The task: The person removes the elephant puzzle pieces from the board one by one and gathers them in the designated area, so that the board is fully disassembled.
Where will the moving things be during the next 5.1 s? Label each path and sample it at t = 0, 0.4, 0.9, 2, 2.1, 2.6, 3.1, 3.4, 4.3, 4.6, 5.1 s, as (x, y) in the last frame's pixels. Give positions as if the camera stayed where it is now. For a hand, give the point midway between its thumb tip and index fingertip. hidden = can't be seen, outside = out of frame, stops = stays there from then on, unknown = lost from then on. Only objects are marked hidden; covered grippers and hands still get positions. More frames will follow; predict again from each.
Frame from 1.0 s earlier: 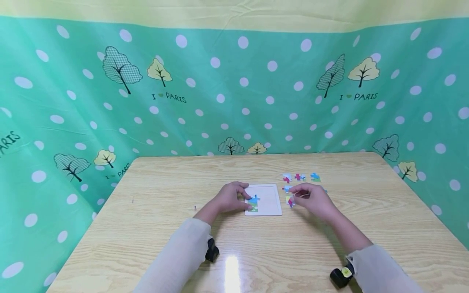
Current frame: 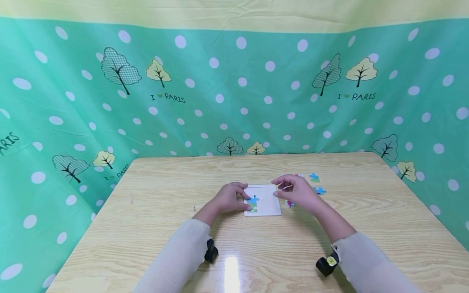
blue puzzle piece: (253, 200) (253, 200) (253, 200) (253, 199) (252, 199) (252, 199) (261, 197) (267, 197) (284, 193) (290, 193) (298, 194)
right hand: (271, 190) (264, 189) (253, 196) (253, 199) (253, 198) (255, 196) (263, 194) (270, 194) (287, 192) (294, 192) (301, 193)

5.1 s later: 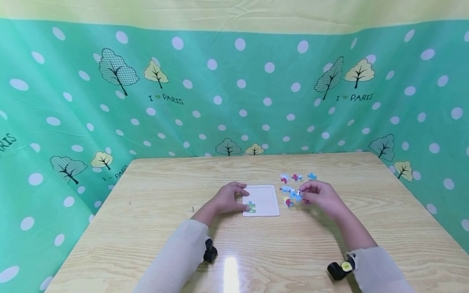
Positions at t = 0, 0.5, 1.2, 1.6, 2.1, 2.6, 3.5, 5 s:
blue puzzle piece: (296, 195) (302, 197) (307, 204) stops
right hand: (299, 194) (305, 196) (308, 207) (308, 206) (307, 204) (303, 198) (289, 197) (253, 201)

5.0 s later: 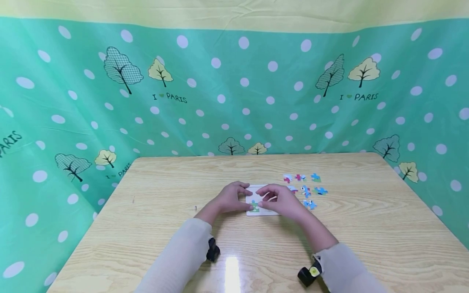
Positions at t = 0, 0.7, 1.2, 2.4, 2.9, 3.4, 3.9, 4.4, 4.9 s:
green corner puzzle piece: (254, 208) (255, 205) (254, 207) (256, 207) (262, 205) (271, 204) (284, 202) (295, 203) (310, 203)
right hand: (256, 200) (250, 208) (251, 210) (255, 204) (263, 202) (271, 201) (285, 200) (298, 201) (313, 201)

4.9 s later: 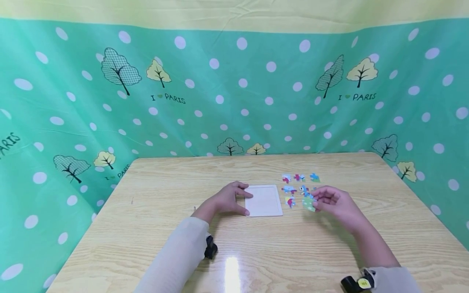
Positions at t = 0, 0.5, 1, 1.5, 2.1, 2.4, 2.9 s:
green corner puzzle piece: (309, 203) (320, 205) stops
right hand: (311, 201) (322, 202) (326, 202) (327, 203) (326, 203) (326, 201) (324, 197)

